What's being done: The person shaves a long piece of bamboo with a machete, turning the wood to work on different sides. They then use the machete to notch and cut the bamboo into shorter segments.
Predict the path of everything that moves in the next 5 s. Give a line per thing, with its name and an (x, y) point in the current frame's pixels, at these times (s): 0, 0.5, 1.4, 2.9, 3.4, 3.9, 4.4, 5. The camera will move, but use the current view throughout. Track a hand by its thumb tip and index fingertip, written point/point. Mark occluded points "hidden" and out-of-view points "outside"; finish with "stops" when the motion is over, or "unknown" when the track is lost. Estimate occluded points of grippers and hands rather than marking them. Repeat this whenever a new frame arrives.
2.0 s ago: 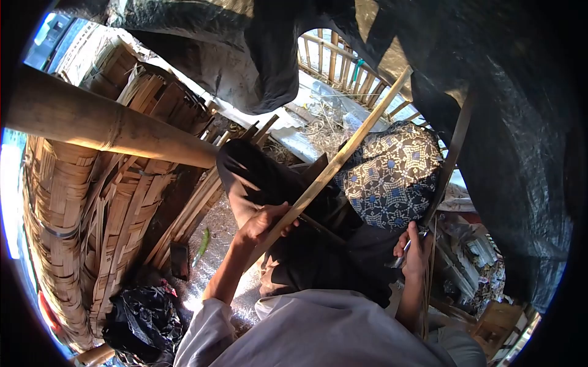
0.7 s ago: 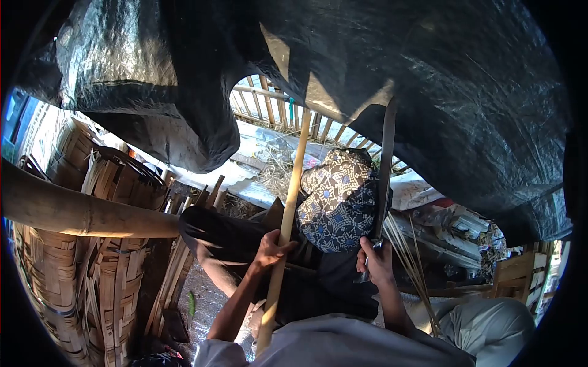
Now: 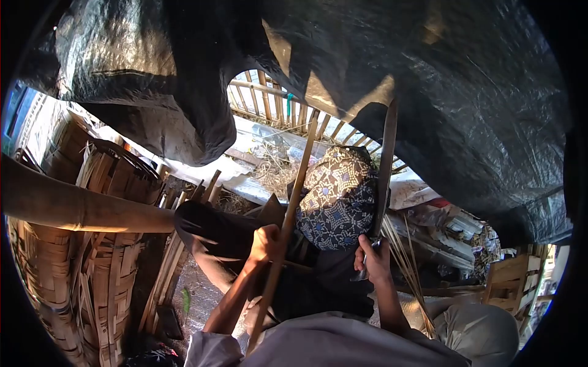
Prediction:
long bamboo strip: (288, 223) (285, 204) (325, 190) (339, 196) (335, 210) (336, 206) (334, 213) (336, 204)
machete: (385, 179) (385, 181) (414, 179) (299, 197) (300, 190) (302, 180) (318, 154) (307, 173)
left hand: (287, 235)/(277, 235) (284, 246)/(290, 244) (319, 215)/(319, 225) (324, 218)/(331, 239) (322, 214)/(331, 239) (322, 213)/(327, 238) (311, 235)/(318, 261) (325, 212)/(330, 239)
right hand: (359, 235)/(362, 242) (360, 235)/(362, 242) (381, 236)/(377, 242) (339, 214)/(360, 203) (339, 217)/(357, 203) (340, 209)/(358, 197) (352, 183)/(369, 184) (347, 191)/(364, 187)

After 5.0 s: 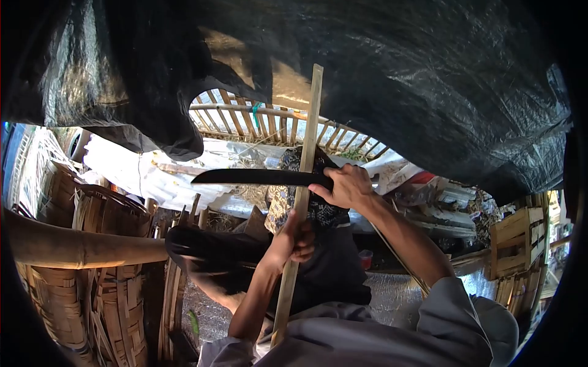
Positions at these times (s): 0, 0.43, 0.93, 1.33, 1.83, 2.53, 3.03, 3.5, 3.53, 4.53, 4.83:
long bamboo strip: (301, 200) (300, 211) (294, 216) (286, 221) (280, 190) (279, 218) (289, 204) (281, 211) (281, 208) (285, 212) (291, 193)
machete: (271, 177) (273, 160) (274, 146) (271, 152) (265, 149) (273, 154) (267, 146) (268, 146) (270, 146) (281, 135) (272, 158)
left hand: (293, 210)/(303, 235) (287, 224)/(298, 248) (279, 253)/(287, 277) (273, 267)/(282, 289) (277, 204)/(292, 212) (282, 253)/(284, 263) (290, 249)/(290, 253) (280, 248)/(282, 254) (281, 243)/(282, 250) (283, 250)/(288, 264) (294, 208)/(302, 219)
right hand: (312, 185)/(330, 179) (311, 180)/(331, 175) (310, 174)/(326, 172) (309, 166)/(334, 166) (304, 171)/(325, 166) (310, 163)/(333, 162) (310, 166)/(331, 164) (311, 168)/(328, 166) (311, 168)/(329, 166) (317, 159)/(336, 162) (314, 176)/(329, 167)

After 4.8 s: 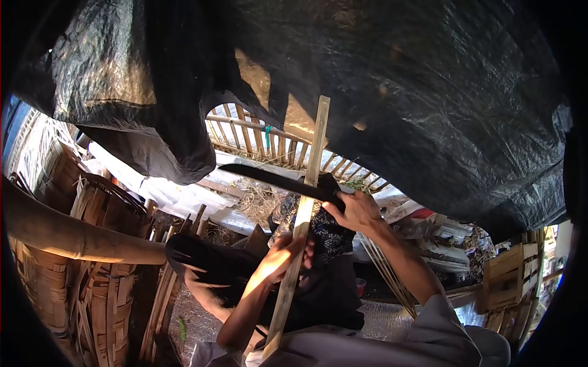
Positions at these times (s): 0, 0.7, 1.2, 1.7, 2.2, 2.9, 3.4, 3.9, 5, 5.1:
long bamboo strip: (302, 220) (321, 219) (315, 214) (308, 225) (312, 224) (309, 219) (304, 219) (312, 228) (295, 248) (292, 247)
machete: (287, 183) (292, 171) (286, 191) (278, 204) (290, 190) (288, 184) (282, 198) (291, 181) (284, 207) (281, 196)
left hand: (304, 234)/(309, 245) (322, 223)/(321, 227) (318, 215)/(316, 224) (310, 226)/(311, 238) (314, 234)/(314, 244) (314, 217)/(313, 228) (310, 216)/(309, 228) (313, 228)/(312, 236) (290, 285)/(286, 293) (287, 280)/(286, 288)
right hand: (324, 206)/(339, 198) (323, 201)/(339, 198) (325, 211)/(341, 202) (316, 219)/(336, 210) (327, 210)/(345, 205) (328, 210)/(344, 206) (321, 216)/(339, 211) (325, 212)/(341, 208) (323, 220)/(340, 214) (318, 219)/(336, 212)

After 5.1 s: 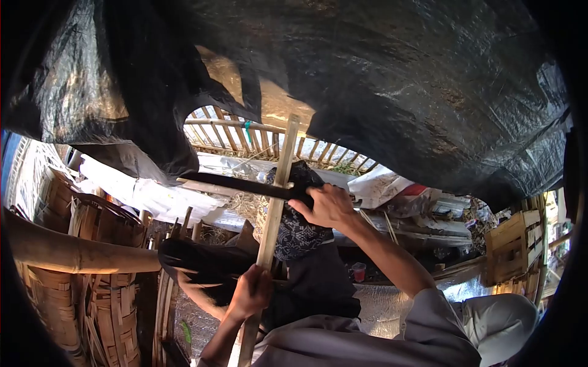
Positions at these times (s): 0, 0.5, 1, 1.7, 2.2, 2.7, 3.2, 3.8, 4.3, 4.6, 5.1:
long bamboo strip: (270, 237) (275, 236) (277, 239) (270, 225) (286, 240) (263, 225) (290, 225) (287, 225) (284, 229) (284, 223) (277, 234)
machete: (254, 187) (256, 200) (260, 195) (244, 205) (290, 134) (260, 212) (272, 221) (270, 218) (282, 194) (269, 235) (286, 170)
left hand: (269, 271)/(269, 279) (272, 280)/(269, 286) (276, 283)/(270, 287) (276, 258)/(271, 262) (283, 283)/(281, 286) (265, 253)/(263, 264) (287, 263)/(287, 274) (285, 264)/(285, 276) (284, 266)/(284, 276) (282, 263)/(283, 274) (277, 264)/(279, 276)
right hand: (293, 206)/(313, 197) (294, 209)/(314, 200) (295, 203)/(316, 197) (285, 219)/(305, 202) (306, 171)/(322, 179) (302, 221)/(319, 204) (311, 229)/(332, 212) (314, 224)/(328, 207) (313, 212)/(330, 197) (308, 224)/(326, 207) (316, 200)/(336, 191)

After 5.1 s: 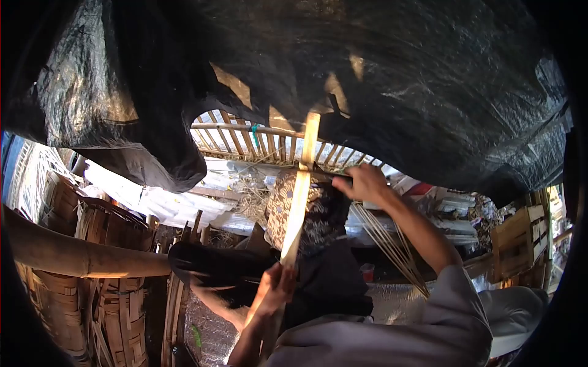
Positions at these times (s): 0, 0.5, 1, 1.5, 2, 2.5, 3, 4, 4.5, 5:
long bamboo strip: (292, 234) (287, 231) (289, 228) (289, 211) (304, 215) (304, 233) (318, 252) (304, 227) (277, 238) (287, 246)
machete: (299, 171) (280, 162) (291, 177) (336, 196) (344, 202) (363, 238) (376, 288) (405, 195) (301, 227) (301, 223)
left hand: (293, 263)/(295, 275) (290, 259)/(291, 271) (287, 274)/(288, 284) (289, 242)/(292, 253) (300, 261)/(291, 252) (286, 305)/(275, 300) (294, 312)/(287, 307) (300, 266)/(297, 259) (279, 258)/(275, 253) (287, 266)/(281, 255)
right hand: (329, 199)/(347, 190) (318, 187)/(335, 184) (331, 190)/(344, 181) (344, 235)/(348, 240) (348, 252)/(354, 252) (359, 261)/(364, 257) (372, 261)/(369, 259) (389, 257)/(401, 243) (336, 279)/(341, 257) (325, 273)/(329, 282)

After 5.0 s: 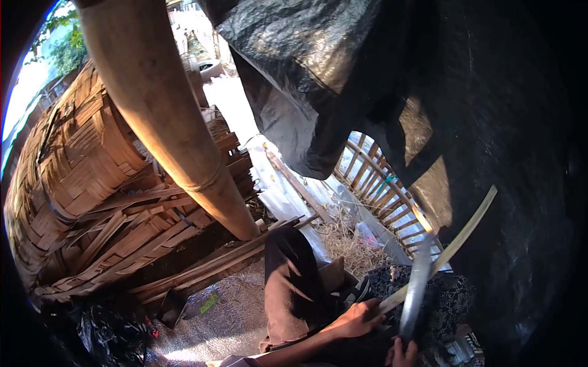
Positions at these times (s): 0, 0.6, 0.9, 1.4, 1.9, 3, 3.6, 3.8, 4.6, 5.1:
long bamboo strip: (390, 302) (392, 266) (394, 279) (392, 259) (432, 231) (415, 263) (420, 265) (442, 262) (442, 268) (451, 245)
machete: (415, 292) (375, 298) (393, 287) (493, 317) (469, 234) (399, 236) (405, 239) (420, 229) (496, 189) (500, 199)
left hand: (381, 318)/(375, 305) (368, 302)/(367, 296) (364, 314)/(366, 311) (365, 305)/(356, 303) (389, 297)/(374, 304) (402, 293)/(403, 287) (405, 297)/(407, 291) (407, 321)/(408, 315) (425, 266)/(439, 281) (448, 243)/(450, 250)
right hand: (402, 339)/(396, 347) (378, 353)/(368, 351) (370, 348)/(375, 345) (440, 305)/(443, 312) (453, 280)/(455, 285) (434, 258)/(434, 252) (437, 263)/(438, 254) (454, 254)/(456, 245) (472, 227)/(470, 236) (483, 232)/(478, 244)

